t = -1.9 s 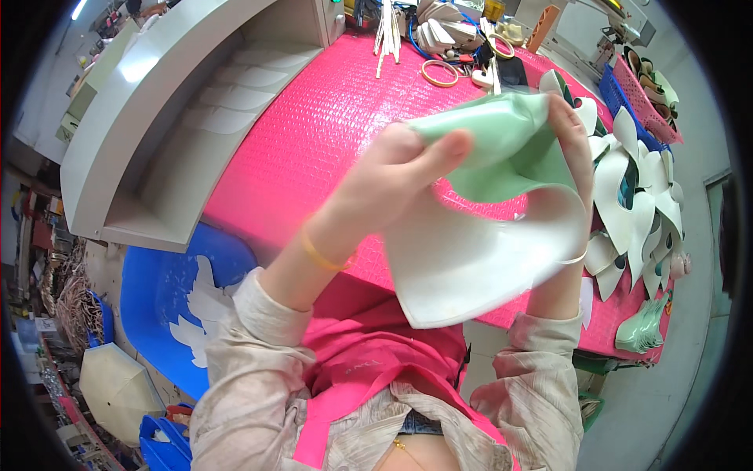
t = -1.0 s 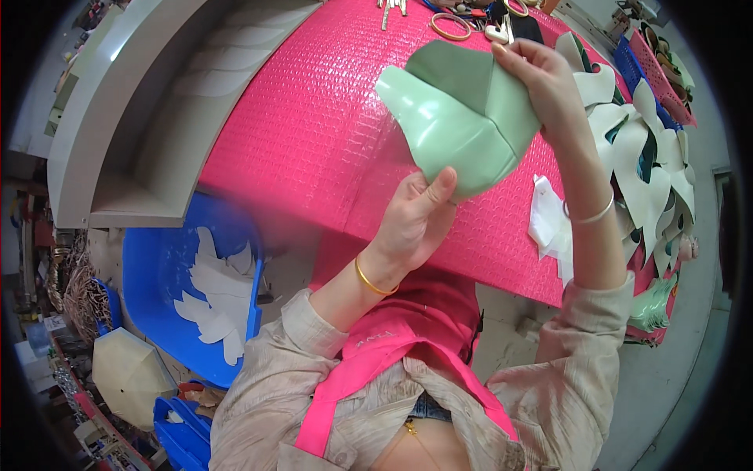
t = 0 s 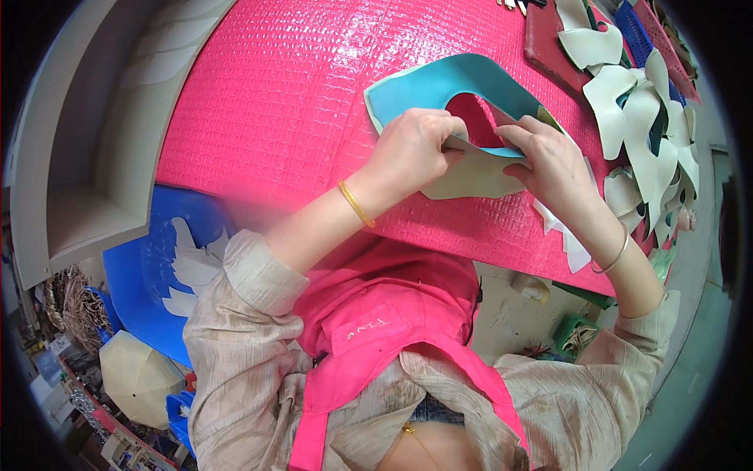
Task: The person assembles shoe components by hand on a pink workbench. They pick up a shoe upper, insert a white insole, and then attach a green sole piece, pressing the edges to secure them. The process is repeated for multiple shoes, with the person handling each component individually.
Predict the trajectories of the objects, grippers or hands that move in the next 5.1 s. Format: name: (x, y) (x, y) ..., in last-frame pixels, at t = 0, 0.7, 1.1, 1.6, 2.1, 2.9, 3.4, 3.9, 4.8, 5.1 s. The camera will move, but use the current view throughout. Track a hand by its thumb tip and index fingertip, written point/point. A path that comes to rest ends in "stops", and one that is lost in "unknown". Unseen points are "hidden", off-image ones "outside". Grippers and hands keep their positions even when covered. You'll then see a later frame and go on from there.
white shoe upper with mint green lining: (453, 100) (425, 112) (422, 96) (433, 94) (409, 113) (406, 116) (429, 112) (535, 105) (549, 114) (567, 102)
left hand: (452, 152)/(459, 140) (428, 173)/(427, 169) (429, 137)/(412, 127) (424, 140)/(411, 115) (432, 184)/(436, 152) (458, 178)/(468, 153) (478, 177)/(488, 151) (487, 172)/(484, 169) (504, 170)/(515, 149) (488, 158)/(484, 154)
right hand: (521, 153)/(515, 145) (484, 165)/(472, 157) (458, 138)/(457, 123) (458, 145)/(467, 125) (456, 140)/(463, 123) (476, 135)/(472, 123) (495, 135)/(489, 119) (511, 134)/(502, 112) (525, 140)/(517, 116) (547, 132)/(543, 124)

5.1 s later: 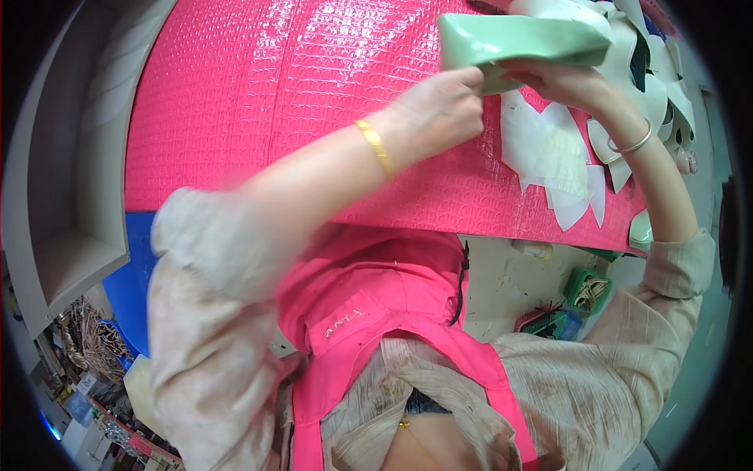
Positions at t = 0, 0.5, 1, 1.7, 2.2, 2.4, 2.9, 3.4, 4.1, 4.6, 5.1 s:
white shoe upper with mint green lining: (524, 41) (433, 55) (417, 59) (416, 68) (395, 71) (392, 73) (401, 72) (410, 75) (405, 72) (424, 76) (419, 73)
left hand: (441, 117)/(437, 113) (372, 150)/(372, 141) (380, 148)/(394, 124) (369, 160)/(367, 160) (379, 172)/(379, 139) (379, 173)/(377, 140) (390, 170)/(389, 137) (398, 170)/(397, 133) (421, 158)/(415, 125) (430, 155)/(421, 119) (436, 144)/(430, 113)
right hand: (507, 78)/(502, 71) (412, 109)/(392, 80) (403, 100)/(396, 87) (443, 108)/(418, 86) (397, 109)/(384, 89) (398, 113)/(386, 95) (408, 88)/(399, 79) (417, 95)/(412, 93) (425, 91)/(411, 83) (446, 90)/(435, 73) (438, 89)/(432, 76)

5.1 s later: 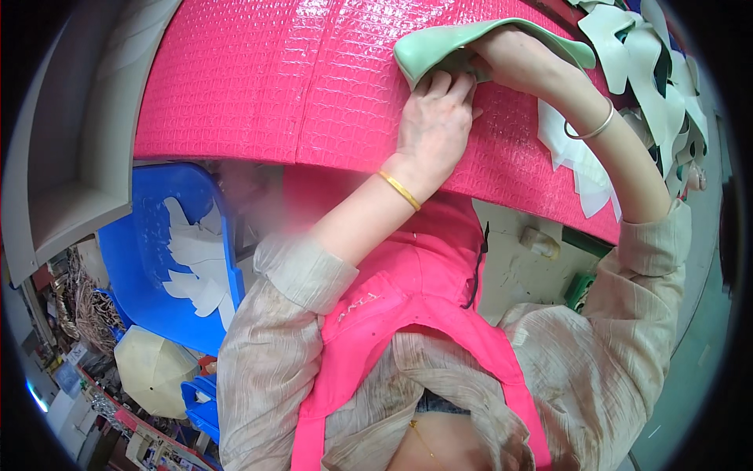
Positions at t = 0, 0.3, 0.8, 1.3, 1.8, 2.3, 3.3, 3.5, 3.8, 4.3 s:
white shoe upper with mint green lining: (459, 42) (460, 45) (483, 52) (494, 42) (473, 94) (361, 60) (409, 109) (429, 113) (439, 134) (412, 123)
left hand: (472, 113)/(469, 80) (476, 111)/(474, 80) (477, 111)/(471, 100) (379, 97)/(376, 88) (458, 156)/(469, 117) (444, 163)/(441, 120) (360, 88)/(360, 97) (397, 66)/(392, 69) (358, 71)/(349, 60) (360, 162)/(347, 145)
right hand: (476, 61)/(470, 48) (490, 62)/(479, 47) (483, 79)/(459, 64) (409, 98)/(400, 72) (522, 146)/(515, 132) (461, 51)/outside (490, 109)/(491, 88) (471, 103)/(460, 94) (502, 112)/(502, 97) (456, 103)/(442, 96)

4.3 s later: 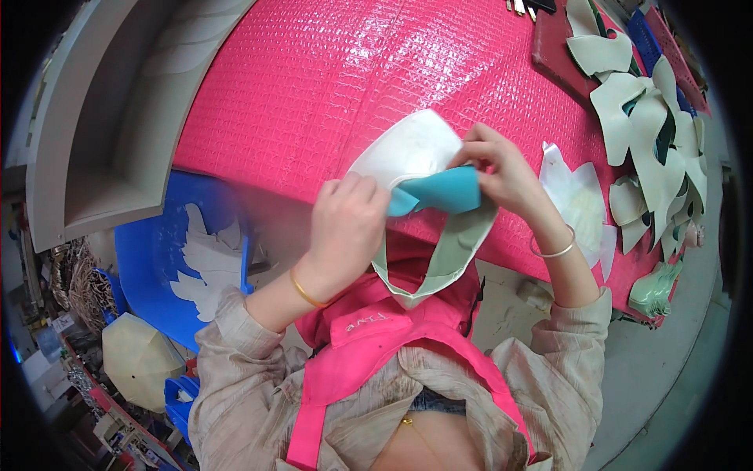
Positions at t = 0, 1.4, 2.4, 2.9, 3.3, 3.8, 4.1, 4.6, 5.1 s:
white shoe upper with mint green lining: (429, 188) (455, 176) (458, 176) (448, 173) (457, 168) (472, 221) (480, 219) (474, 230) (501, 172)
left hand: (382, 215)/(374, 201) (452, 228)/(454, 203) (450, 219)/(456, 195) (448, 219)/(452, 188) (447, 215)/(454, 179) (455, 205)/(463, 169) (463, 193)/(472, 161) (466, 184)/(476, 157) (484, 188)/(496, 166)
right hand: (469, 174)/(458, 167) (478, 141)/(462, 102) (461, 153)/(454, 138) (458, 156)/(449, 141) (467, 155)/(462, 134) (461, 147)/(471, 130) (476, 148)/(476, 127) (487, 147)/(488, 125) (504, 159)/(508, 138)

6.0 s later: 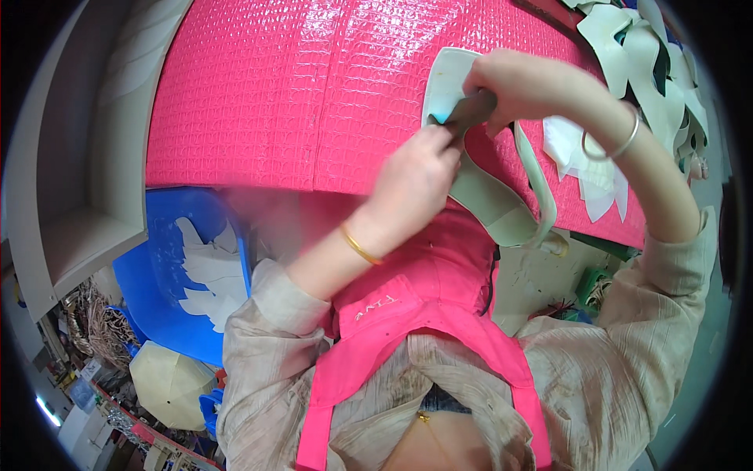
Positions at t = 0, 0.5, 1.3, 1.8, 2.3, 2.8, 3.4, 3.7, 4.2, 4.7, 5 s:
white shoe upper with mint green lining: (476, 153) (486, 147) (458, 141) (460, 115) (438, 132) (431, 129) (430, 108) (435, 97) (469, 100) (454, 145) (452, 158)
left hand: (452, 166)/(459, 143) (508, 102)/(503, 84) (518, 107)/(516, 96) (485, 24)/(485, 22) (455, 192)/(444, 165) (442, 181)/(445, 141) (459, 164)/(460, 133) (461, 157)/(462, 126) (474, 145)/(466, 127) (515, 92)/(511, 85) (531, 112)/(526, 106)
right hand: (494, 124)/(482, 98) (506, 172)/(499, 152) (518, 140)/(514, 130) (492, 130)/(497, 106) (453, 132)/(442, 106) (443, 122)/(442, 102) (449, 96)/(435, 85) (474, 86)/(461, 74) (513, 117)/(506, 99) (517, 155)/(497, 124) (524, 154)/(505, 126)

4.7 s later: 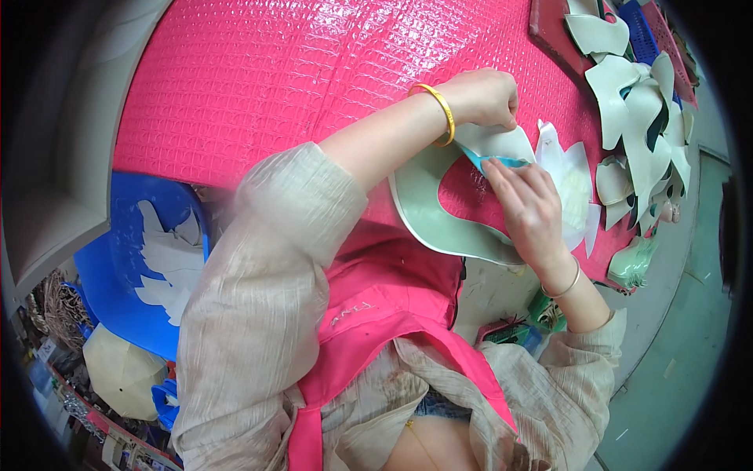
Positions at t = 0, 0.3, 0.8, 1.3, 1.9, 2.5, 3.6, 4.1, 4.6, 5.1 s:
white shoe upper with mint green lining: (441, 171) (438, 184) (446, 177) (489, 130) (482, 128) (495, 136) (498, 189) (470, 156) (452, 144) (432, 136)
left hand: (511, 128)/(507, 118) (524, 151)/(518, 143) (519, 143)/(520, 130) (492, 166)/(487, 149) (459, 177)/(464, 145) (474, 170)/(486, 144) (464, 189)/(492, 172) (439, 169)/(462, 143) (518, 245)/(508, 239) (341, 184)/(370, 151)
right hand: (504, 192)/(492, 161) (511, 192)/(500, 164) (509, 171)/(504, 149) (494, 162)/(495, 149) (480, 117)/(498, 113) (493, 127)/(502, 115) (505, 236)/(481, 198) (482, 222)/(486, 171) (487, 136)/(475, 98) (408, 233)/(392, 184)

